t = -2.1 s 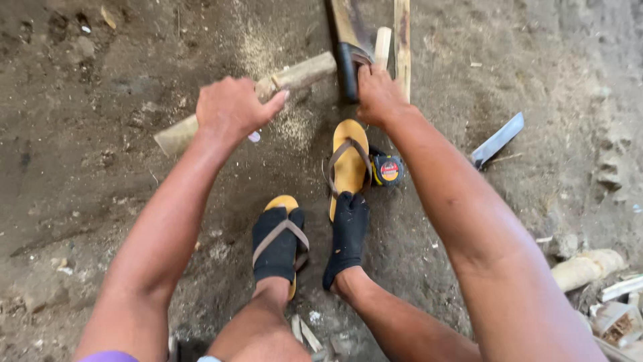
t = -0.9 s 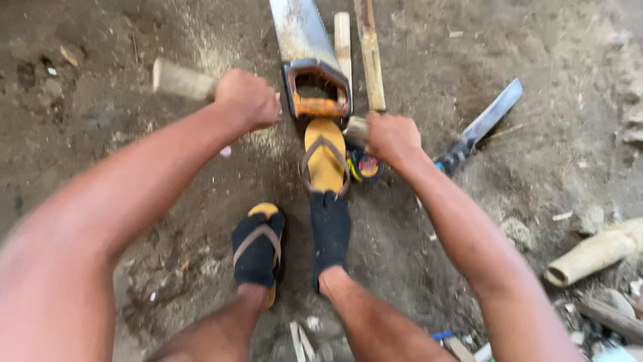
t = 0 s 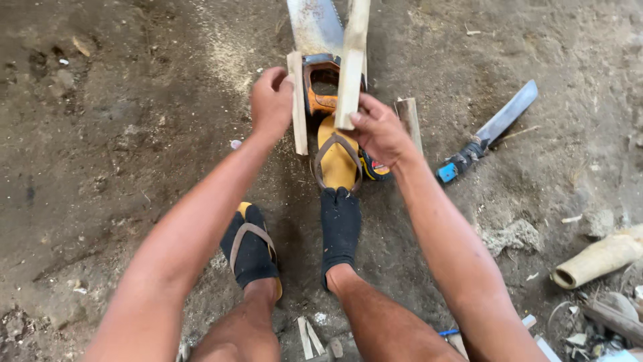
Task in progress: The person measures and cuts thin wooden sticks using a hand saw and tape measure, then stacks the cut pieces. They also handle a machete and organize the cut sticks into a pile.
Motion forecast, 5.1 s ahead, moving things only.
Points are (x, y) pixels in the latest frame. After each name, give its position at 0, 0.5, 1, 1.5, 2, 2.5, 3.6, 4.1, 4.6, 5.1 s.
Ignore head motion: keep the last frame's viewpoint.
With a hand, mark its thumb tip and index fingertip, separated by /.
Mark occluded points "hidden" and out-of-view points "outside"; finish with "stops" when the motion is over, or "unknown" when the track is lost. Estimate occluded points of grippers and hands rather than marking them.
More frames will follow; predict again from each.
black and yellow tape measure: (376, 166) (376, 166) (376, 166) (369, 163) (279, 141) (300, 88) (294, 101) (291, 102) (296, 108) (350, 152)
pale split bamboo piece: (297, 103) (298, 101) (374, 69) (367, 72) stops
long brown-streaked bamboo strip: (353, 60) (263, 53) (257, 83) (256, 91) (244, 100) (244, 100) (236, 109) (236, 111) (240, 112) (251, 107)
left hand: (296, 77)/(296, 74) (256, 110)/(241, 83) (246, 116)/(238, 87) (238, 118)/(236, 92) (255, 125)/(260, 130) (185, 131)/(187, 140) (233, 125)/(234, 107) (254, 105)/(243, 114) (258, 107)/(247, 111) (259, 103)/(248, 111)
right hand: (350, 114)/(342, 97) (294, 141)/(317, 121) (379, 105)/(395, 87) (363, 186)/(377, 149) (264, 126)/(273, 135) (286, 102)/(307, 93) (287, 96)/(302, 89) (288, 94)/(301, 90) (289, 107)/(310, 102) (330, 161)/(358, 143)

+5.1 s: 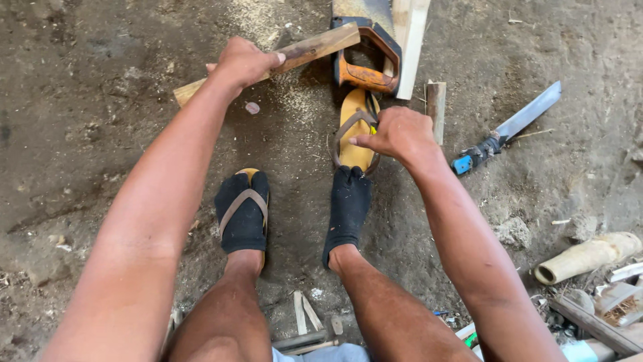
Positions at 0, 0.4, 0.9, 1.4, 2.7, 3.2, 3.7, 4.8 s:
hand saw with orange and black handle: (364, 22) (363, 11) outside (283, 54) (286, 97) (287, 114) (282, 32) (275, 47)
long brown-streaked bamboo strip: (273, 62) (245, 57) (250, 51) (247, 54) (244, 49) (244, 53) (249, 50) (253, 63)
left hand: (283, 59)/(268, 66) (258, 57)/(241, 64) (283, 42)/(266, 44) (272, 41)/(254, 42) (270, 30)/(254, 52) (267, 30)/(252, 53) (276, 36)/(262, 58) (275, 43)/(265, 59)
right hand: (354, 136)/(384, 121) (345, 84)/(353, 57) (305, 16)/(311, 34) (294, 112)/(299, 114) (303, 170)/(309, 174) (303, 163)/(307, 159) (295, 103)/(297, 107) (291, 115)/(299, 120)

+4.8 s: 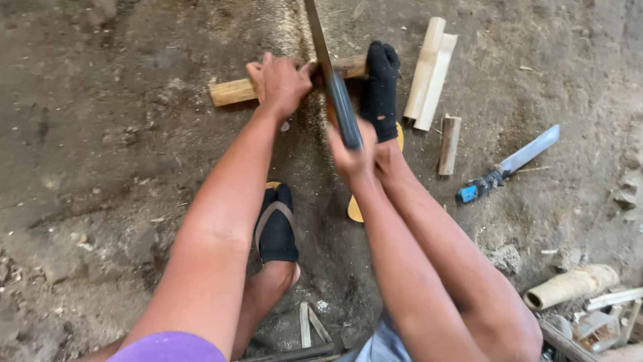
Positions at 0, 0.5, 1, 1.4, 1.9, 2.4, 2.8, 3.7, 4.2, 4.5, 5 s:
hand saw with orange and black handle: (330, 75) (328, 66) (328, 59) (338, 80) (333, 69) (315, 69) (313, 55) (311, 54) (318, 63) (316, 68) (319, 101)
long brown-streaked bamboo strip: (291, 79) (295, 74) (293, 72) (294, 72) (294, 74) (272, 63) (272, 65) (281, 73) (280, 58) (279, 59) (262, 54)
left hand: (314, 63)/(302, 76) (314, 63)/(305, 75) (312, 61)/(304, 71) (315, 60)/(305, 71) (315, 59)/(303, 74) (294, 53)/(285, 66) (296, 51)/(286, 64) (285, 38)/(278, 69) (281, 34)/(277, 63) (283, 26)/(275, 50) (275, 27)/(268, 53)
right hand: (331, 136)/(337, 141) (332, 123)/(338, 129) (335, 126)/(340, 131) (331, 122)/(338, 127) (335, 130)/(340, 125) (324, 130)/(327, 133) (322, 126)/(326, 128) (315, 115)/(323, 122) (319, 133)/(327, 141) (316, 130)/(325, 137) (328, 158)/(329, 163)

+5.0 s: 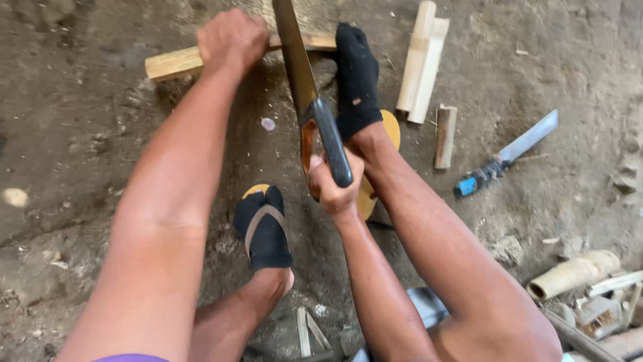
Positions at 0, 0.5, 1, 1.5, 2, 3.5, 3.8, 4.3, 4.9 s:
hand saw with orange and black handle: (306, 99) (460, 31) (502, 177) (519, 278) stops
short brown bamboo piece: (445, 137) (445, 137) (445, 137) (445, 137) (445, 137) (446, 328) (463, 331) stops
long brown-streaked bamboo strip: (244, 50) (275, 13) (425, 159) (468, 237) (417, 162) (417, 44) stops
left hand: (259, 22)/(254, 50) (342, 29)/(285, 34) (488, 187)/(444, 167) (497, 283)/(480, 252) (440, 191)/(438, 185) outside/(555, 349) outside/(585, 347) outside/(631, 196) unknown
right hand: (319, 160)/(321, 166) (456, 84)/(468, 84) (493, 225)/(498, 233) (467, 289)/(513, 293) (454, 215)/(455, 209) (507, 335)/(505, 337) outside/(588, 360) (633, 192)/(629, 182) unknown

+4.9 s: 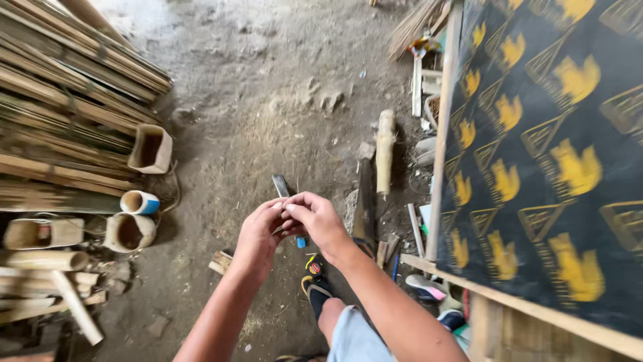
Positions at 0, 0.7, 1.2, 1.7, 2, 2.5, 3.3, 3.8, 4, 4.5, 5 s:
left hand: (275, 206)/(288, 201) outside outside outside outside outside outside outside outside outside outside
right hand: (291, 207)/(285, 208) outside outside outside outside outside outside outside outside outside outside

